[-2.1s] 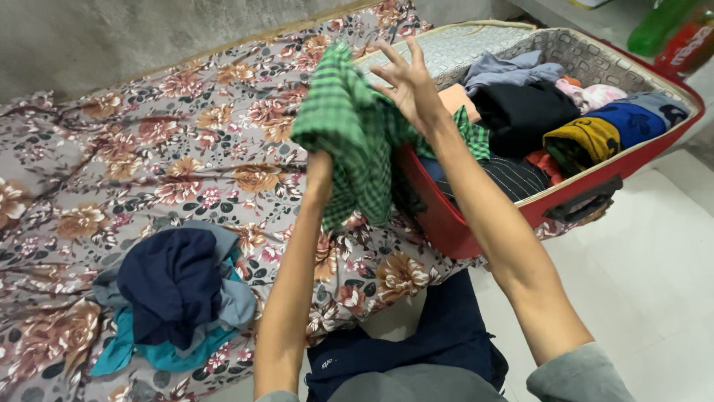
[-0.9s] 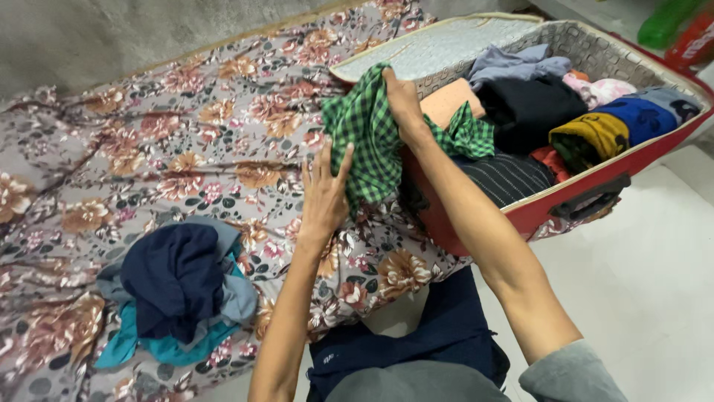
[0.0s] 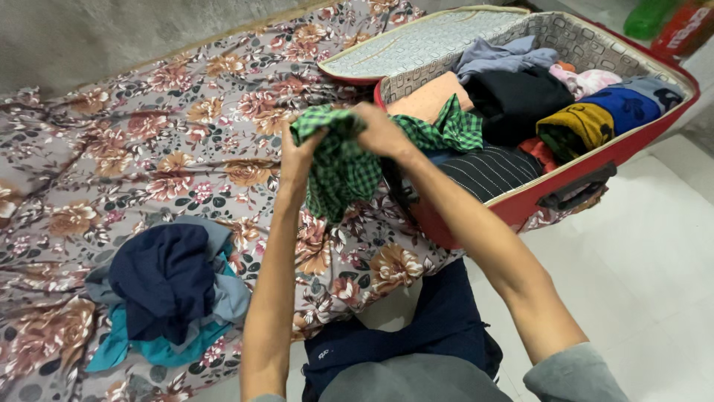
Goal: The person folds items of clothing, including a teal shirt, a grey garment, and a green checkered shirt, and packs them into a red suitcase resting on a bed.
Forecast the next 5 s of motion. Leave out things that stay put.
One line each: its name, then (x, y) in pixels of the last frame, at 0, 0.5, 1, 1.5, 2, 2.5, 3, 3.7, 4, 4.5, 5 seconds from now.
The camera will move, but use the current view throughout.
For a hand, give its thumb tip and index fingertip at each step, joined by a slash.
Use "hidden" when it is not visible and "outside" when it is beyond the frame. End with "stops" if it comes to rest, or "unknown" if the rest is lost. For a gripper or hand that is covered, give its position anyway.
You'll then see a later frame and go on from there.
green checkered shirt: (340, 162) (344, 144) (349, 127) (313, 103) (306, 119) (323, 117) (313, 110) (338, 158) (310, 151) (345, 161) (324, 151)
left hand: (321, 131)/(309, 117) (302, 148)/(295, 126) (317, 118)/(318, 111) (248, 42)/(203, 9) (264, 69)/(239, 46) (265, 84)/(265, 69) (270, 64)/(263, 50) (285, 120)/(301, 116) (275, 108)/(263, 99) (306, 156)/(286, 135) (279, 150)/(282, 144)
right hand: (355, 142)/(343, 119) (393, 126)/(370, 91) (371, 57)/(364, 50) (382, 99)/(390, 77) (385, 7)/(376, 20) (341, 30)/(354, 30) (324, 92)/(325, 76) (328, 112)/(362, 118) (313, 130)/(336, 115) (341, 66)/(337, 83) (287, 82)/(296, 74)

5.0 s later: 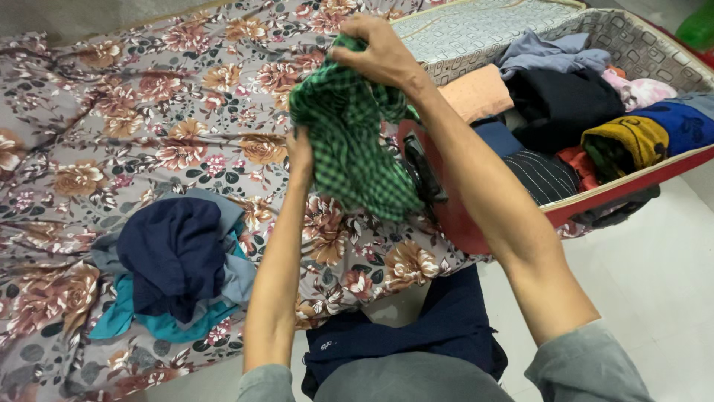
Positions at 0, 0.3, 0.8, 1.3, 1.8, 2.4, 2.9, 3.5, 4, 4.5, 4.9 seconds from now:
green checkered shirt: (351, 134) (311, 110) (327, 142) (342, 107) (340, 112) (352, 135) (344, 111) (354, 164) (351, 161) (338, 150) (347, 140)
left hand: (303, 127)/(306, 121) (296, 109)/(297, 95) (289, 102)/(299, 95) (294, 112)/(293, 118) (322, 120)/(326, 115) (316, 124)/(323, 122) (225, 126)/(243, 135) (302, 162)/(261, 142) (328, 168)/(318, 166) (316, 122)/(295, 98) (315, 194)/(333, 182)
right hand: (328, 56)/(337, 48) (273, 52)/outside (342, 128)/(361, 89) (354, 92)/(354, 81) (365, 85)/(362, 84) (378, 76)/(385, 67) (457, 25)/(474, 4) (385, 83)/(382, 78) (382, 87)/(396, 77) (369, 128)/(364, 120) (388, 91)/(356, 89)

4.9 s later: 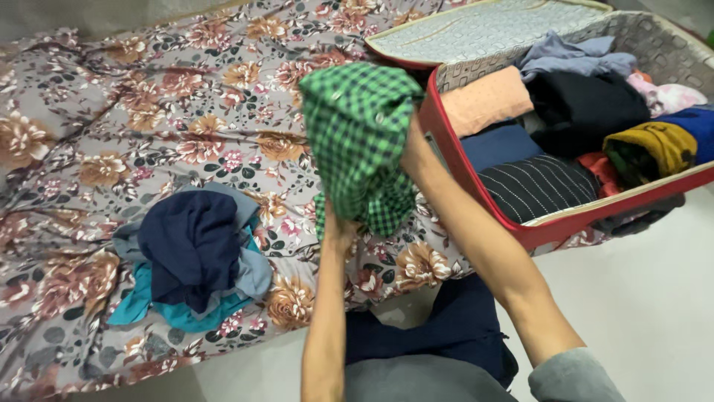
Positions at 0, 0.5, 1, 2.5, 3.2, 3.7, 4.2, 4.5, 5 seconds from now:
green checkered shirt: (359, 140) (344, 154) (373, 143) (377, 149) (354, 170) (381, 161) (353, 149) (376, 142) (384, 134)
left hand: (325, 193)/(344, 181) (316, 164)/(342, 153) (296, 144)/(322, 133) (315, 159)/(288, 162) (306, 132)/(315, 121) (352, 178)/(331, 153) (322, 129)/(332, 111) (343, 164)/(320, 145) (356, 182)/(359, 169)
right hand: (402, 92)/(370, 89) (417, 122)/(398, 118) (439, 108)/(411, 98) (401, 122)/(404, 108) (366, 174)/(378, 121) (410, 77)/(398, 76) (363, 173)/(365, 121) (416, 94)/(401, 95) (430, 77)/(394, 75)

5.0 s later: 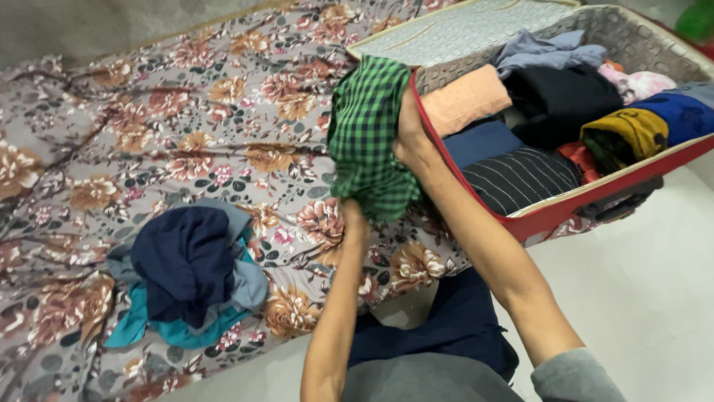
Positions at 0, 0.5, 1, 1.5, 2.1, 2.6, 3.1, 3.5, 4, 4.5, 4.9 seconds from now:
green checkered shirt: (370, 136) (343, 131) (355, 141) (340, 136) (353, 175) (341, 164) (207, 155) (147, 205) (177, 233) (167, 238) (167, 238)
left hand: (348, 186)/(350, 173) (291, 146)/(309, 117) (281, 160)/(278, 150) (300, 171)/(335, 166) (308, 161)/(323, 155) (326, 176)/(319, 153) (160, 174)/(166, 155) (81, 234)/(86, 209) (140, 271)/(80, 236) (218, 174)/(178, 138) (365, 122)/(357, 97)
right hand: (409, 77)/(374, 78) (401, 144)/(384, 154) (415, 98)/(424, 89) (356, 86)/(352, 74) (374, 155)/(362, 155) (357, 140)/(341, 139) (239, 128)/(221, 131) (172, 165)/(158, 173) (209, 186)/(180, 174) (250, 160)/(230, 132) (413, 111)/(414, 78)

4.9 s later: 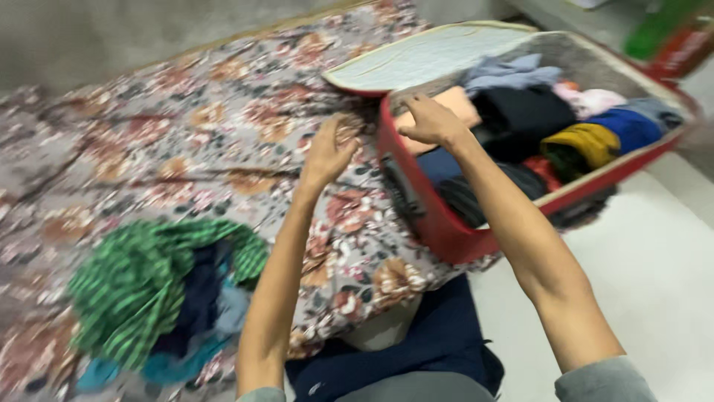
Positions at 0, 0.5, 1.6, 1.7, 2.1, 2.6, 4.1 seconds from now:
black pinstriped garment: (480, 195) (509, 196) (517, 104) (541, 97) (521, 122) (494, 128) (515, 118)
left hand: (356, 142)/(349, 119) (492, 212)/(476, 164) (423, 125)/(417, 119) (434, 134)/(427, 113) (482, 171)/(466, 121) (471, 146)/(465, 138) (490, 163)/(466, 122)
right hand: (401, 133)/(402, 103) (494, 200)/(500, 165) (528, 96)/(500, 94) (531, 100)/(506, 100) (517, 117)/(497, 123) (518, 125)/(496, 140) (548, 136)/(538, 148)

